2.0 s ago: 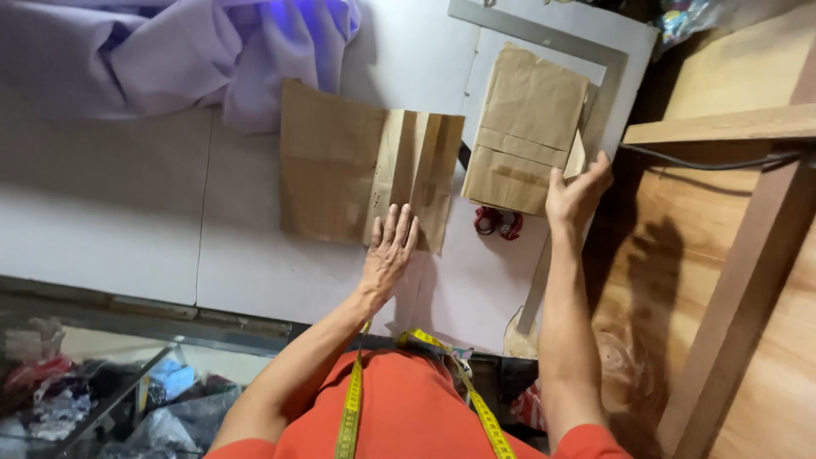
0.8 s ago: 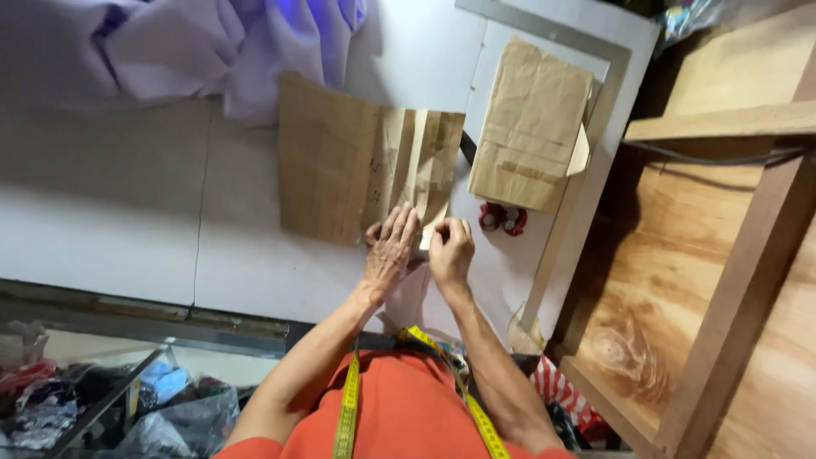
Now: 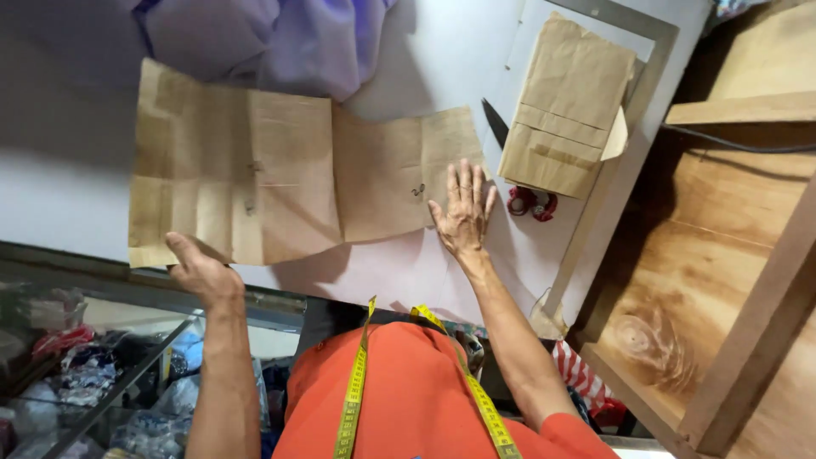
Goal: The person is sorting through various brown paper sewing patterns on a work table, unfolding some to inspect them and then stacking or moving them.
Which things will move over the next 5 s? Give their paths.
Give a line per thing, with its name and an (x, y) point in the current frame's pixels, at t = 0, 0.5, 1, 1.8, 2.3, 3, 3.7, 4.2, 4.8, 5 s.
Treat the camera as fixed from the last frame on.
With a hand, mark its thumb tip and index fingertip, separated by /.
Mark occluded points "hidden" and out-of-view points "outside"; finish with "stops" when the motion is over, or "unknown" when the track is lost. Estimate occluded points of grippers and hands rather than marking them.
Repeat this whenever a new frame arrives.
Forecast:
long brown paper pattern marked 20: (325, 176) (313, 186) (329, 201) (347, 220) stops
brown paper pattern marked GAA-25: (567, 106) (567, 106) (567, 106) (561, 109) (568, 96) (424, 122) (422, 118) (420, 124) stops
small curved brown paper pattern: hidden hidden hidden hidden hidden (553, 123) (561, 121) (563, 126) (555, 126) (569, 109)
left hand: (171, 236)/(191, 245) (183, 227)/(165, 240) (198, 245)/(187, 247) (411, 220)/(414, 192) (556, 179)/(544, 152) (387, 160)/(365, 120) (446, 177)/(441, 155) (300, 176)/(315, 158) (285, 166)/(294, 171) (289, 167)/(296, 172)
right hand: (431, 200)/(450, 168) (430, 233)/(458, 202) (438, 251)/(468, 221) (556, 177)/(592, 183) (566, 172)/(557, 183) (484, 187)/(533, 144) (492, 198)/(529, 165) (478, 202)/(536, 161) (496, 203)/(526, 168) (531, 183)/(541, 157)

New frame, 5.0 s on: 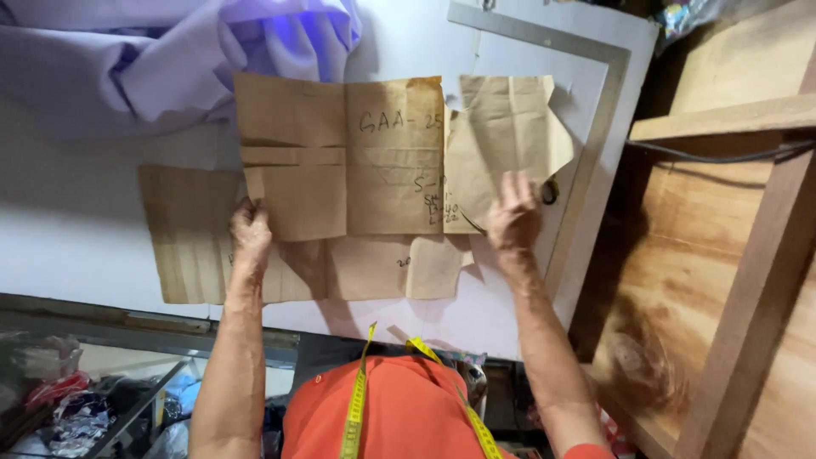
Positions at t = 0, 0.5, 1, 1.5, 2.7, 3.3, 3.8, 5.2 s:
brown paper pattern marked GAA-25: (389, 156) (384, 163) (382, 164) (380, 164) (359, 181) (389, 185) (442, 177) (568, 83)
small curved brown paper pattern: (513, 130) (540, 89) (542, 113) (532, 95) (532, 95) (532, 95) (532, 95) hidden
small folded brown paper pattern: hidden (479, 164) (479, 164) (473, 155) (567, 122) (606, 132) stops
left hand: (262, 201)/(269, 205) (262, 206)/(262, 209) (262, 216)/(266, 226) (253, 218)/(259, 228) (244, 241)/(243, 245) (340, 184)/(292, 173) (419, 175)/(394, 125) outside
right hand: (499, 202)/(506, 176) (533, 156)/(542, 131) (537, 200)/(559, 169) (460, 216)/(491, 178) (485, 180)/(529, 168) (485, 174)/(493, 176) (471, 163)/(463, 155) outside

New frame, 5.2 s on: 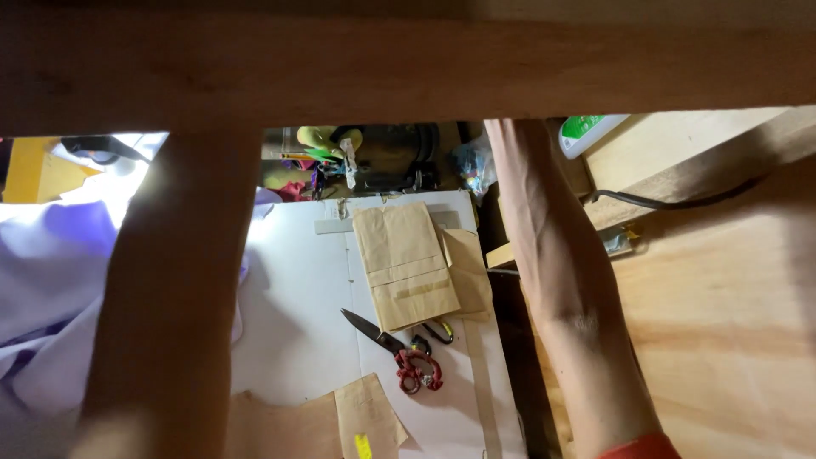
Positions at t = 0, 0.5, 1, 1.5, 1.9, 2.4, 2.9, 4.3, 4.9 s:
large brown envelope with marker writing: hidden hidden hidden hidden (407, 204) (375, 233) (343, 324) (348, 264) (293, 309)
left hand: (327, 76)/(310, 50) (295, 134)/(275, 104) (279, 184)/(259, 148) (311, 154)/(294, 101) (315, 239)/(313, 202) (323, 268)/(299, 246) (328, 355)/(323, 349) (280, 335)/(257, 311) (242, 339)/(249, 339)
right hand: (486, 50)/(502, 38) (509, 134)/(513, 121) (508, 107)/(504, 91) (515, 106)/(501, 83) (473, 196)/(468, 187) (447, 273)/(455, 286) (354, 394)/(349, 362) (397, 284)/(405, 273) (482, 310)/(480, 277)

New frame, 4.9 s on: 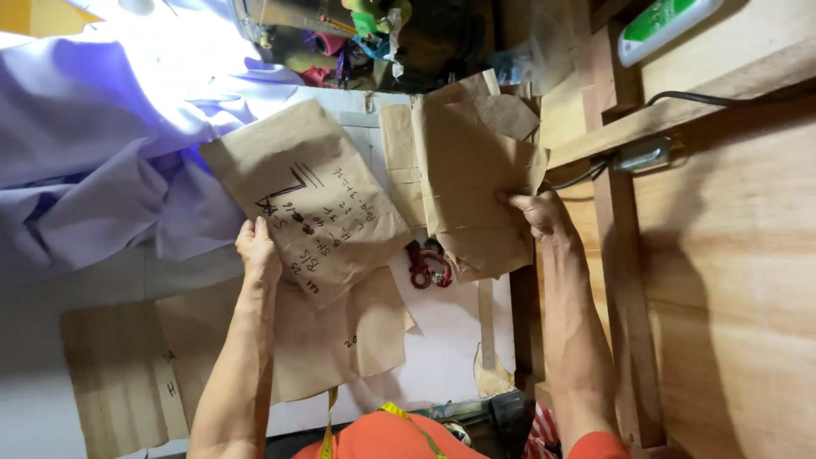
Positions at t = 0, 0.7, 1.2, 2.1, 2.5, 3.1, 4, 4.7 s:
large brown envelope with marker writing: (309, 198) (274, 156) stops
brown paper bodice pattern marked GAA SIZE XL: (472, 185) (356, 204) (328, 206) (294, 222) (318, 219) (349, 216) (269, 217) (323, 219)
bundle of folded brown paper patterns: (504, 112) (357, 153) (324, 166) (367, 200) (391, 195) (451, 175) (436, 194) (378, 189)
brown paper sleeve pattern with circled XL: hidden hidden hidden hidden (385, 245) (439, 222) (330, 236) outside
left hand: (257, 220)/(264, 221) (374, 238)/(339, 208) (328, 240)/(339, 230) (245, 259)/(247, 262) (245, 260)/(249, 260) (240, 257)/(240, 262) (285, 271)/(278, 270) outside
right hand: (506, 204)/(508, 173) (356, 270)/(359, 249) (351, 268)/(344, 249) (346, 264)/(359, 219) (394, 221)/(406, 226) (463, 213)/(467, 207) (464, 191)/(466, 207) (396, 219)/(402, 222)

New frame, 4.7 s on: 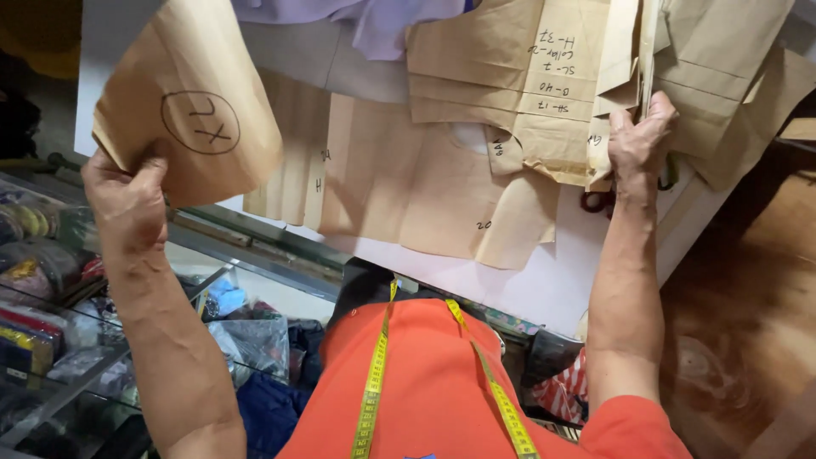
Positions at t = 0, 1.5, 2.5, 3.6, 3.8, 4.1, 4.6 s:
brown paper bodice pattern marked GAA SIZE XL: (535, 70) (587, 96) (645, 98) (588, 124) (570, 118) (571, 63) (506, 132)
bundle of folded brown paper patterns: (634, 57) (791, 109) hidden (725, 129) (721, 137) (682, 118) (655, 135)
brown paper sleeve pattern with circled XL: (191, 108) (374, 190) stops
left hand: (163, 142)/(155, 126) (541, 204)/(554, 172) (573, 135)/(594, 136) (508, 122)/(491, 88) (498, 119)/(484, 93) (510, 110)/(511, 100) (439, 143)/(442, 130)
right hand: (625, 110)/(638, 116) (737, 160)/(738, 171) (772, 152)/(771, 147) (703, 167)/(700, 177) (697, 172)/(701, 181) (677, 168)/(680, 171) (624, 163)/(619, 159)

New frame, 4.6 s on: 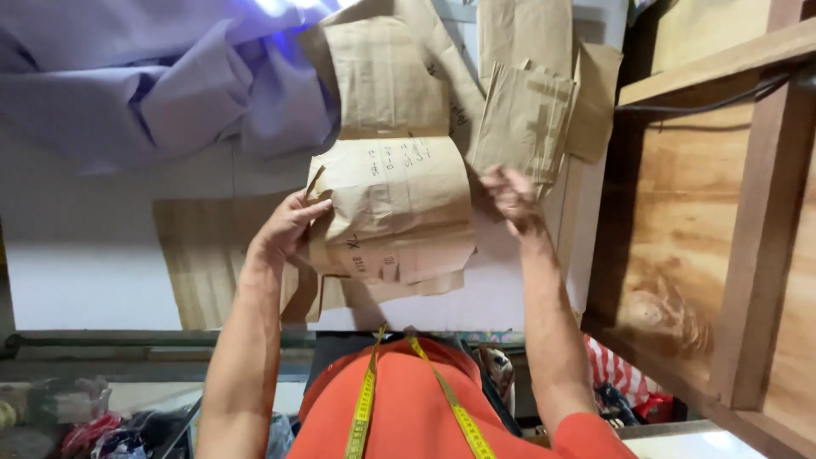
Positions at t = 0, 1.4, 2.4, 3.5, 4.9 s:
brown paper bodice pattern marked GAA SIZE XL: (389, 179) (284, 269) (265, 269) (267, 259) (340, 236)
brown paper sleeve pattern with circled XL: (301, 293) hidden hidden hidden (267, 280)
left hand: (335, 207)/(335, 195) (169, 226)/(159, 200) (151, 287)/(144, 281) (161, 286)/(109, 266) (266, 306)/(227, 265)
right hand: (495, 169)/(494, 167) (320, 338)/(327, 316) (284, 311)/(291, 267) (229, 358)/(202, 293) (326, 295)/(326, 318)

